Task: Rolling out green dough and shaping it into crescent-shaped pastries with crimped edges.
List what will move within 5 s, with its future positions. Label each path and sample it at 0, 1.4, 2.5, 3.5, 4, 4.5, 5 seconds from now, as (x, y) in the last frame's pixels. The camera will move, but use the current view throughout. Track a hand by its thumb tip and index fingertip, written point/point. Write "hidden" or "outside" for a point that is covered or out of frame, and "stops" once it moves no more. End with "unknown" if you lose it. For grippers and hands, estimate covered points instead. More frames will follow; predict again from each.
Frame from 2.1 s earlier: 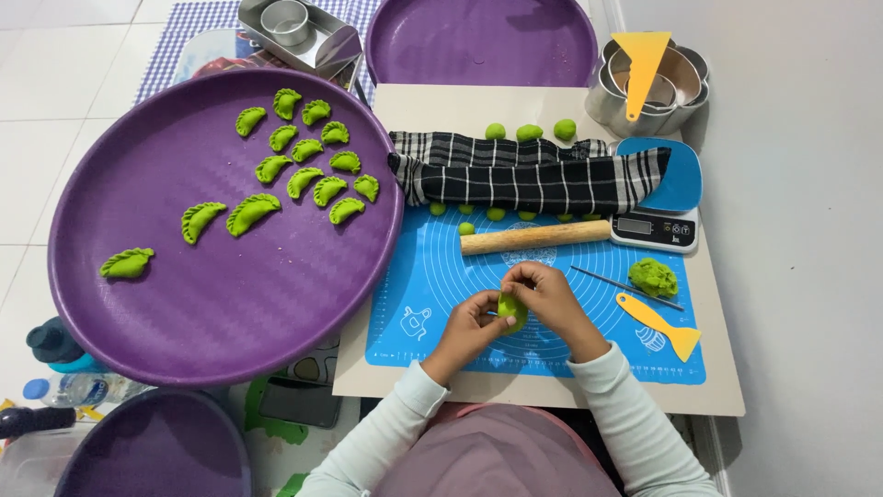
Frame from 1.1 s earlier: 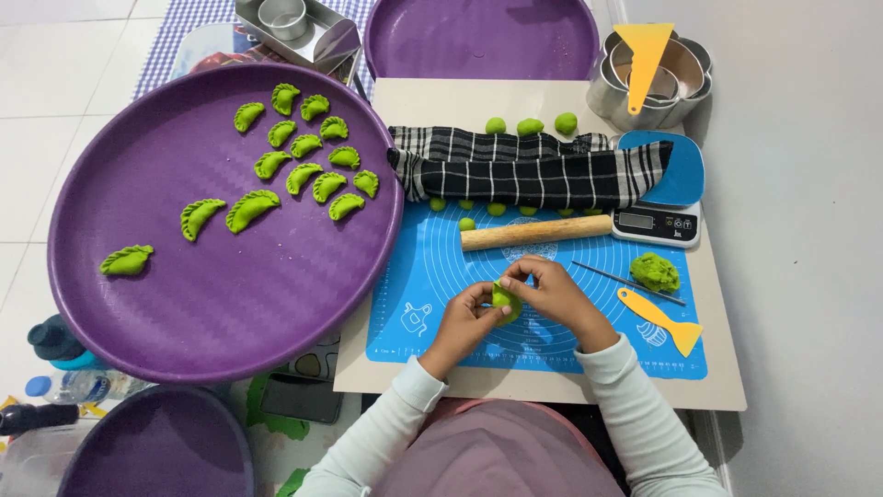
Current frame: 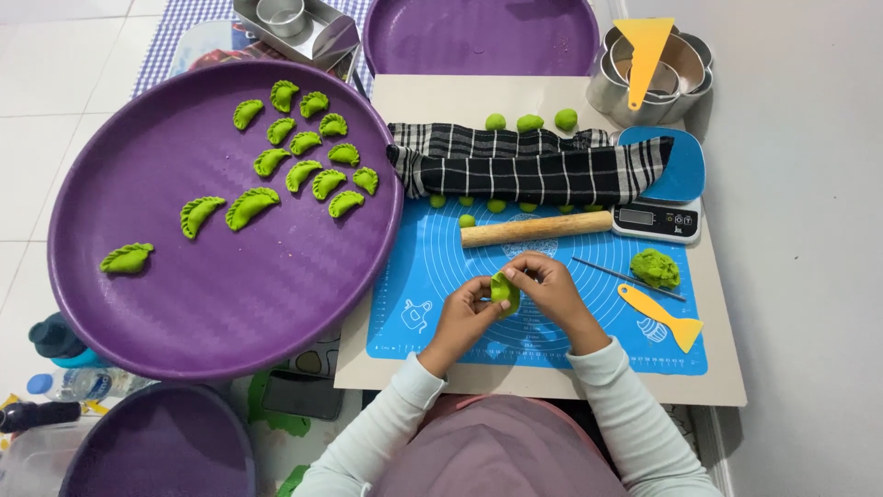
left hand: (509, 304)/(505, 281) (513, 302)/(502, 274) (506, 296)/(502, 275) (511, 301)/(502, 273) (505, 293)/(501, 272) (505, 293)/(499, 274) (492, 284)/(504, 283)

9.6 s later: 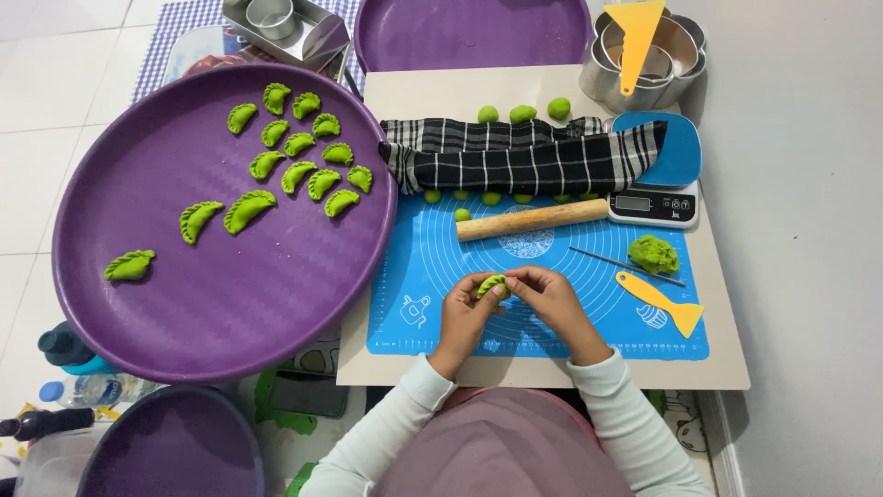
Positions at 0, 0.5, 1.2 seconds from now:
right hand: (504, 278)/(499, 275) (508, 273)/(505, 274) (513, 258)/(500, 271)

